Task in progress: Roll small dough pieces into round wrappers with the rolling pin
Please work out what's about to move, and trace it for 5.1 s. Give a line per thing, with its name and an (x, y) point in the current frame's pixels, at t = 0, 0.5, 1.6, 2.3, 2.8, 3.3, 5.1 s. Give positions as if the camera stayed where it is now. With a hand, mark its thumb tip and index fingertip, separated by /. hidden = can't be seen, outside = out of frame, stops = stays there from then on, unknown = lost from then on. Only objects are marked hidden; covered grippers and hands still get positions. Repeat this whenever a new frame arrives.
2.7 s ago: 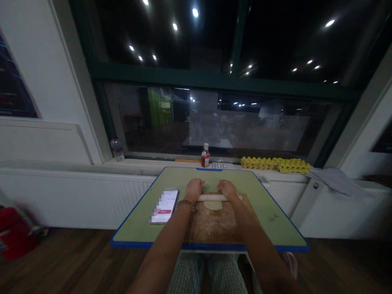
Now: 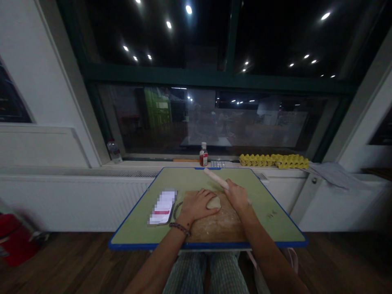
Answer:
wooden rolling pin: (225, 185) (225, 184) (226, 182) (225, 182) (225, 183) (221, 196) (218, 202)
left hand: (219, 210)/(217, 199) (219, 210)/(216, 201) (213, 200)/(210, 199) (213, 198)/(216, 195) (214, 198)/(216, 199) (209, 194)/(211, 191) (213, 194)/(205, 185)
right hand: (224, 188)/(227, 186) (223, 186)/(225, 181) (224, 185)/(227, 183) (223, 185)/(227, 184) (223, 186)/(226, 185) (215, 198)/(216, 193) (226, 194)/(223, 187)

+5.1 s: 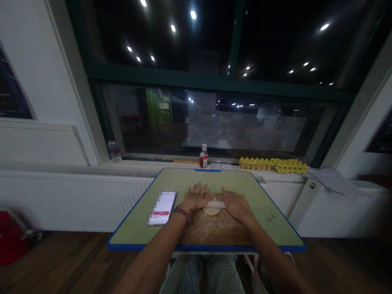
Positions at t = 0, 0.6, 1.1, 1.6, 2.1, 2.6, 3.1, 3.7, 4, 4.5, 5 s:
left hand: (213, 196)/(205, 187) (213, 201)/(211, 190) (208, 193)/(205, 182) (201, 186)/(197, 184) (201, 186)/(197, 187) stops

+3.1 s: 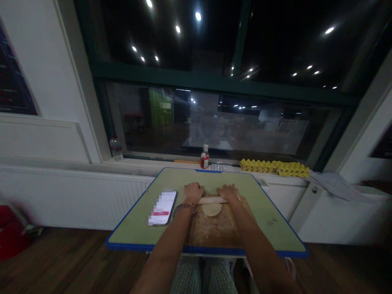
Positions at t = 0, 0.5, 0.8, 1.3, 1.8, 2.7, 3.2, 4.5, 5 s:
wooden rolling pin: (215, 200) (215, 200) (215, 200) (215, 199) (216, 200) (217, 202) (218, 207) (219, 204) (217, 203)
left hand: (202, 187)/(200, 190) (202, 187)/(200, 190) (202, 187)/(200, 190) (202, 187)/(200, 190) (203, 187)/(201, 190) (208, 193)/(205, 193) (214, 200)/(213, 193) (211, 193)/(205, 183) (205, 188)/(200, 181)

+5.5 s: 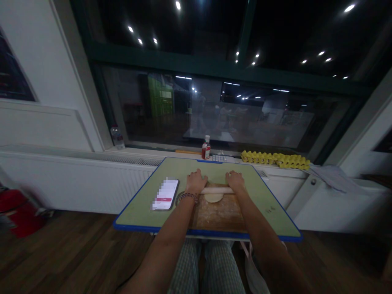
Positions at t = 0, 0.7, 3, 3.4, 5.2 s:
left hand: (205, 177)/(200, 174) (204, 176)/(201, 177) (214, 187)/(207, 177) (217, 190)/(211, 178) (214, 188)/(213, 180)

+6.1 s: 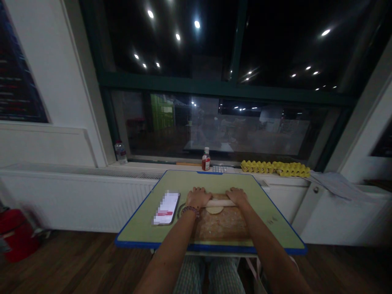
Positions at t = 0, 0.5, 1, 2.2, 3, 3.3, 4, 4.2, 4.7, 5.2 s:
right hand: (228, 192)/(231, 192) (228, 189)/(231, 191) (229, 189)/(230, 191) (229, 190)/(230, 193) (229, 190)/(230, 192) (228, 189)/(230, 192) (218, 190)/(220, 192) (218, 191)/(219, 192) (217, 183)/(220, 187) (216, 181)/(217, 185)

